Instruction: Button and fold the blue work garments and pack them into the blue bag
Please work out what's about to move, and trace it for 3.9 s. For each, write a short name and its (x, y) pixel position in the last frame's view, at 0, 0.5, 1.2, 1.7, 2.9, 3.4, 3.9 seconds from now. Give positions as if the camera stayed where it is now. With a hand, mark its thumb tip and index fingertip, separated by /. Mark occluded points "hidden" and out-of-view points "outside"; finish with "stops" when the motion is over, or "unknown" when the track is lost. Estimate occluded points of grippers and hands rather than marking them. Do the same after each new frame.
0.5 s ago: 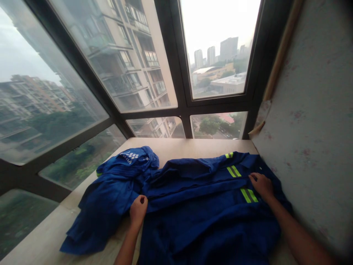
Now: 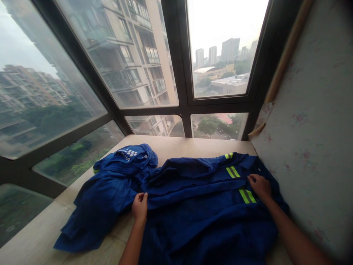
left hand: (146, 193)/(145, 195) (145, 195)/(145, 198) (145, 198)/(144, 199) (146, 197)/(145, 198) (146, 199)/(146, 199) (146, 200)/(144, 201) (140, 209)/(138, 211)

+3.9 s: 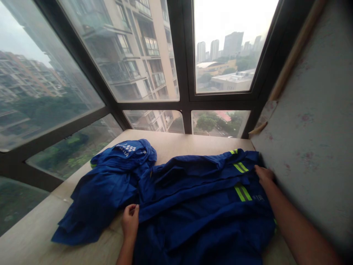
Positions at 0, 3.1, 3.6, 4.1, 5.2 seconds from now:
blue work jacket with neon yellow chest stripes: (200, 200) hidden (118, 167) (114, 167) (114, 167)

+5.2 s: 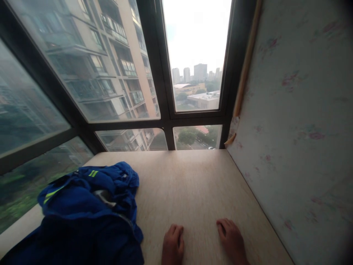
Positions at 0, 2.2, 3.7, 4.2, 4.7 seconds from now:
blue work jacket with neon yellow chest stripes: (85, 210) (197, 195) (198, 202) (199, 203) (190, 222)
left hand: (181, 234)/(186, 232) (166, 173)/(161, 163) (150, 213)/(148, 212) unknown
right hand: (219, 224)/(217, 226) (224, 221)/(220, 216) (257, 217)/(256, 206) (254, 243)/(250, 231) (222, 186)/(228, 170)

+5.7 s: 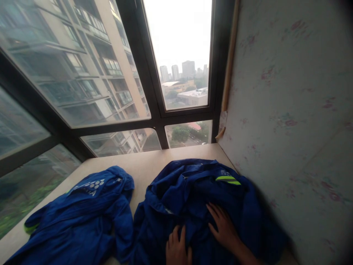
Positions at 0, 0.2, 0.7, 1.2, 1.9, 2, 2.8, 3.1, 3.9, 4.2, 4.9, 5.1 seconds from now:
blue work jacket with neon yellow chest stripes: (196, 212) (192, 204) (181, 190) (186, 200) (185, 205) (186, 206) stops
left hand: (183, 249)/(184, 226) (181, 237)/(182, 219) (173, 217)/(178, 206) (156, 237)/(153, 226) (187, 236)/(191, 228) (186, 235)/(191, 229) (188, 237)/(195, 230) (193, 238)/(196, 233) (194, 237)/(198, 235) (197, 238)/(200, 238) (207, 260)/(209, 254) (205, 245)/(207, 243)
right hand: (212, 223)/(206, 205) (203, 210)/(198, 199) (189, 187)/(190, 183) (263, 198)/(260, 195) (203, 220)/(198, 217) (207, 223)/(201, 223) (203, 238)/(198, 233) (201, 238)/(198, 234) (203, 235)/(200, 236) (203, 237)/(199, 237) (205, 235)/(201, 235) (209, 239)/(202, 236)

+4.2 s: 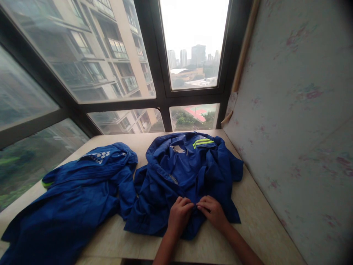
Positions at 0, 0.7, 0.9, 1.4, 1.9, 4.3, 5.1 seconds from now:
blue work jacket with neon yellow chest stripes: (186, 182) (186, 181) (186, 182) (187, 182) (187, 182) (187, 186) (192, 190)
left hand: (193, 207)/(196, 207) (201, 223)/(203, 220) (200, 211)/(202, 212) (197, 204)/(199, 217) (199, 208)/(199, 222) unknown
right hand: (199, 206)/(195, 207) (201, 205)/(197, 205) (204, 208)/(198, 205) (202, 213)/(196, 208) (202, 210)/(198, 210) (192, 134)/(191, 134) (228, 219)/(221, 208)

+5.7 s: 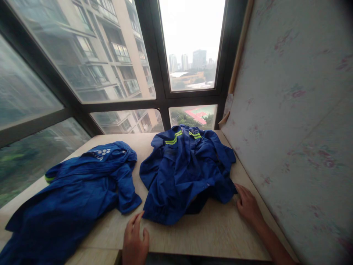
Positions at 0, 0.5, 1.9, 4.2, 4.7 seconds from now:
blue work jacket with neon yellow chest stripes: (186, 171) (187, 170) (185, 176) (169, 113) (181, 181)
left hand: (145, 225)/(144, 213) (138, 198)/(141, 193) (120, 218)/(130, 203) (73, 142)/(81, 132) unknown
right hand: (239, 198)/(233, 184) (237, 173)/(233, 172) (238, 187)/(228, 178) (278, 104)/(264, 90) (261, 217)/(250, 205)

